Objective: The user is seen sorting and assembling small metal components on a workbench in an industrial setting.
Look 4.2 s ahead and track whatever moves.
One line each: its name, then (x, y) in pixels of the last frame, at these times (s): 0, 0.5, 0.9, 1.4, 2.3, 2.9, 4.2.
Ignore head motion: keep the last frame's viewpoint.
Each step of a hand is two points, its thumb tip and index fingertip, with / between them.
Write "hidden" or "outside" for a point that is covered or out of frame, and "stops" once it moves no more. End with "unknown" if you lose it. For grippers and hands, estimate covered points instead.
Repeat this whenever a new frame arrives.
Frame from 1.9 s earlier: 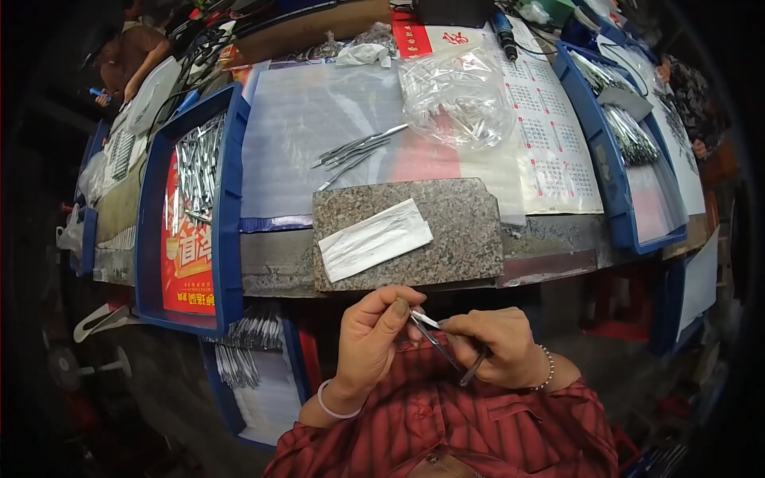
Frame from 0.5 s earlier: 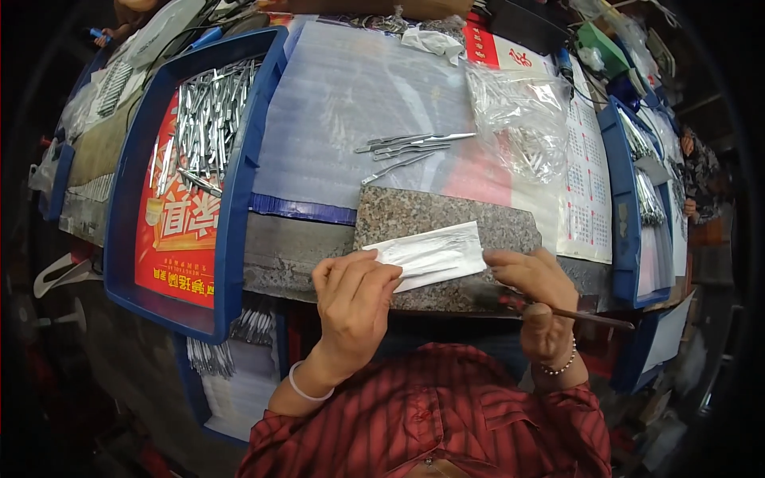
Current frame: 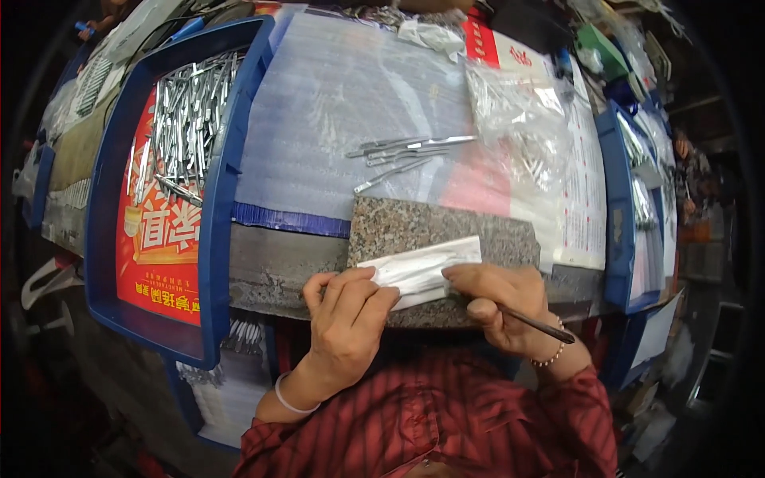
dark-handled screwdriver: (502, 308) (529, 354) (501, 348) (509, 311) (560, 321) (529, 341) (511, 324)
slim silver metal handle: (421, 290) (420, 285) (407, 291) (405, 293) (349, 351) hidden hidden
left hand: (385, 306)/(393, 290) (386, 303)/(391, 287) (363, 308)/(364, 290) (364, 305)/(366, 293) (309, 365)/(302, 366) (194, 372)/(189, 369) (388, 137)/(379, 132)
right hand: (458, 305)/(461, 286) (492, 347)/(495, 317) (426, 322)/(429, 296) (520, 311)/(473, 284) (557, 309)/(542, 314) (488, 343)/(484, 343) (491, 323)/(488, 315)

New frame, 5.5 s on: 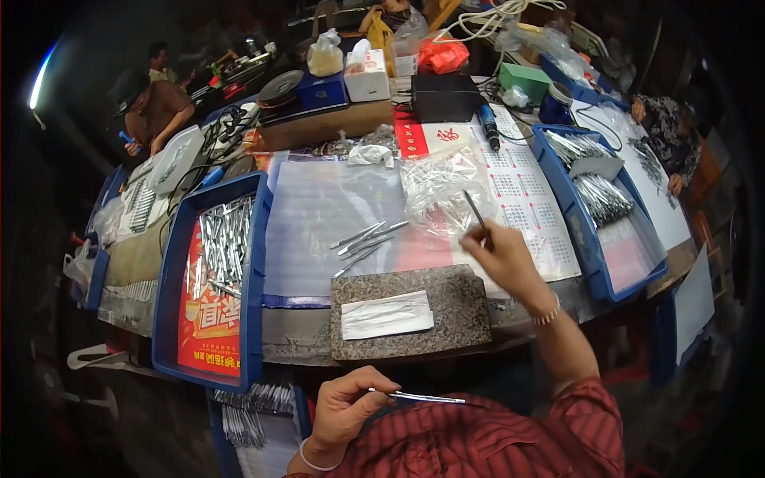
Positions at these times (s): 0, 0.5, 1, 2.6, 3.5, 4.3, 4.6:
dark-handled screwdriver: (486, 234) (445, 204) (496, 332) (456, 411) (443, 309) (416, 340) (404, 312)
slim silver metal handle: (418, 397) (400, 398) (417, 383) (407, 377) (397, 325) (381, 327) (373, 330)
small white plastic strip: hidden hidden (424, 364) (413, 378) hidden hidden hidden
left hand: (387, 397)/(392, 386) (382, 392)/(390, 383) (392, 369)/(404, 361) (397, 381)/(399, 368) (377, 336)/(377, 325) (357, 339)/(355, 329) (358, 337)/(356, 328)
right hand: (465, 243)/(471, 240) (447, 218)/(452, 203) (452, 363)/(455, 348) (440, 390)/(429, 379) (419, 311)/(421, 307) (372, 336)/(375, 319) (377, 316)/(380, 308)

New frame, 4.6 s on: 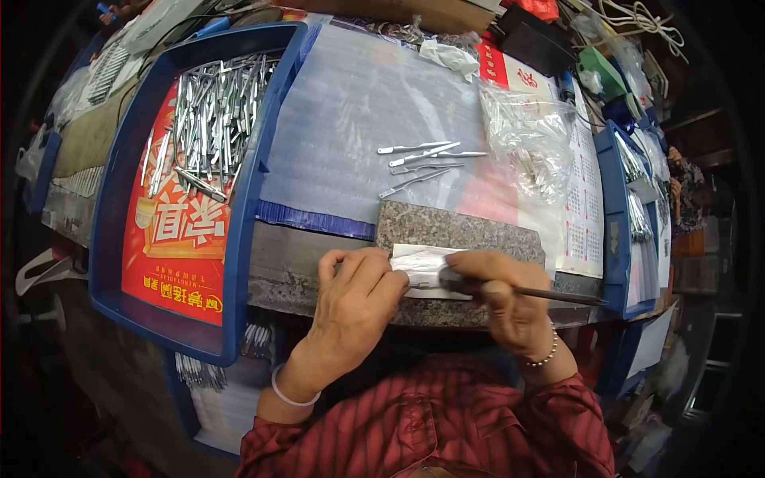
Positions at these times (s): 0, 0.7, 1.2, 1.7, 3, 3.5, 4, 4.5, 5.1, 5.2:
dark-handled screwdriver: (508, 289) (554, 315) (503, 328) (478, 349) (386, 368) (410, 383) (547, 315) (544, 302) (546, 312) (546, 313)
slim silver metal handle: (422, 287) (432, 302) (428, 358) (398, 370) hidden hidden hidden hidden hidden hidden
left hand: (396, 290)/(401, 281) (376, 317)/(381, 314) (381, 371)/(382, 369) (365, 379)/(363, 379) (191, 374)/(183, 368) (225, 288)/(220, 266) (174, 162)/(154, 161) (227, 131)/(196, 129) (234, 84)/(189, 90) (232, 83)/(188, 90)
right hand: (476, 289)/(461, 269) (552, 300)/(528, 294) (492, 324)/(462, 332) (443, 356)/(435, 349) (384, 379)/(377, 374) (403, 391)/(393, 381) (522, 312)/(517, 314) (516, 299)/(513, 298) (519, 302)/(516, 303) (519, 302)/(515, 304)

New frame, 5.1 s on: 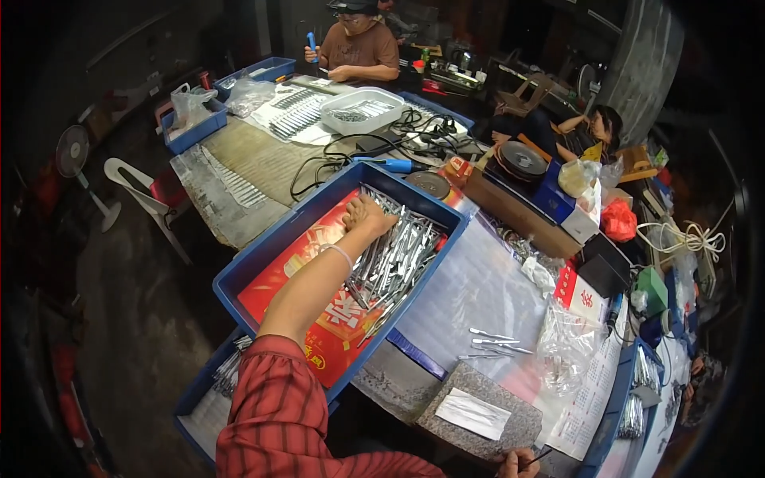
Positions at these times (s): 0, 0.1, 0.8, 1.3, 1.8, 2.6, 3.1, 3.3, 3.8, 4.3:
bunch of silver metal handles: (373, 215) (371, 213) (369, 195) (364, 205) (381, 199) (500, 324) (508, 324) (488, 317) stops
left hand: (395, 221)/(361, 199) (394, 219)/(359, 198) (376, 207)/(359, 203) (370, 218)/(364, 212) (385, 212)/(377, 202) (493, 329)/(503, 316) (506, 336)/(511, 313) (440, 280)/(446, 245) (353, 321)/(359, 248) (356, 284)/(356, 247)

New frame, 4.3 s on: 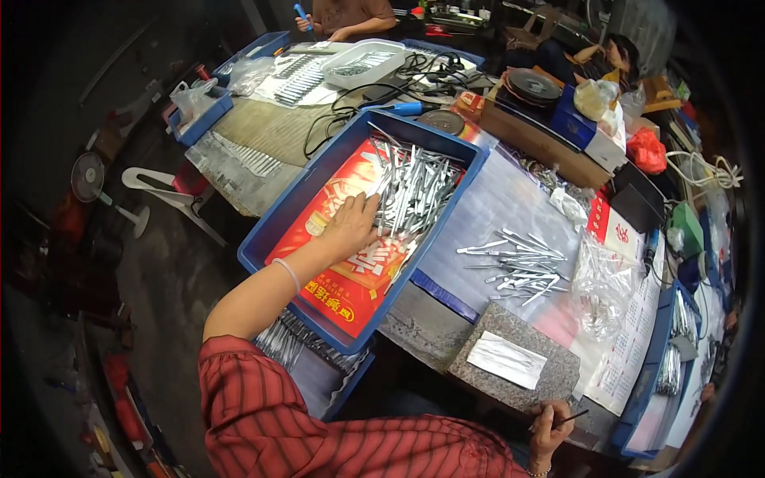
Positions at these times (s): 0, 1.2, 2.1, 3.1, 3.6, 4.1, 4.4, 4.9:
dark-handled screwdriver: (558, 424) (556, 419) (541, 417) (545, 415) (540, 410) (542, 421) (603, 379) (586, 283)
slim silver metal handle: hidden hidden hidden hidden (522, 400) (524, 408) (500, 403) (485, 411)
bunch of silver metal handles: (377, 198) (370, 173) (530, 248) (537, 249) hidden hidden hidden hidden
left hand: (381, 232)/(376, 195) (355, 189)/(364, 166) (504, 256)/(525, 235) (510, 262)/(531, 235) (532, 387)/(555, 380) (523, 393)/(537, 384) (493, 389)/(502, 386) (480, 397)/(488, 389)
right hand: (550, 407)/(545, 408) (545, 406)/(540, 406) (532, 407)/(531, 404) (537, 405)/(535, 405) (512, 413)/(518, 398) (516, 422)/(519, 419) (581, 371)/(582, 368) (585, 295)/(589, 294)

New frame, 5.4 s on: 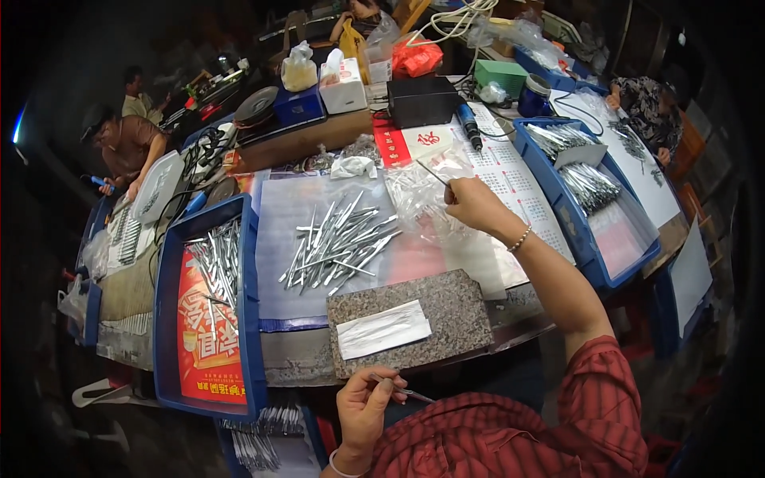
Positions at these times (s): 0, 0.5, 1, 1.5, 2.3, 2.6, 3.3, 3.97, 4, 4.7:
dark-handled screwdriver: (449, 186) (487, 337) (476, 372) (497, 375) (480, 414) (467, 415) (439, 392) (448, 327) (441, 323) (449, 328)
slim silver metal handle: (404, 391) (426, 384) (438, 421) (440, 404) (425, 393) (418, 395) (388, 375) (390, 341) (391, 339) (400, 341)
small white plastic strip: hidden (438, 346) (453, 394) (447, 375) (425, 391) (417, 390) (392, 374) hidden hidden hidden
left hand: (386, 381)/(391, 371) (404, 364)/(410, 347) (415, 387)/(425, 384) (407, 381)/(426, 375) (398, 382)/(416, 373) (397, 385)/(411, 376) (380, 377)/(379, 368) (369, 363)/(367, 349) (369, 361)/(367, 346) (378, 357)/(380, 343)
right hand: (453, 207)/(452, 204) (467, 350)/(457, 337) (447, 399)/(436, 386) (462, 388)/(459, 372) (453, 402)/(439, 388) (446, 410)/(431, 398) (414, 380)/(400, 370) (482, 355)/(444, 329) (470, 347)/(438, 325) (416, 340)/(418, 322)

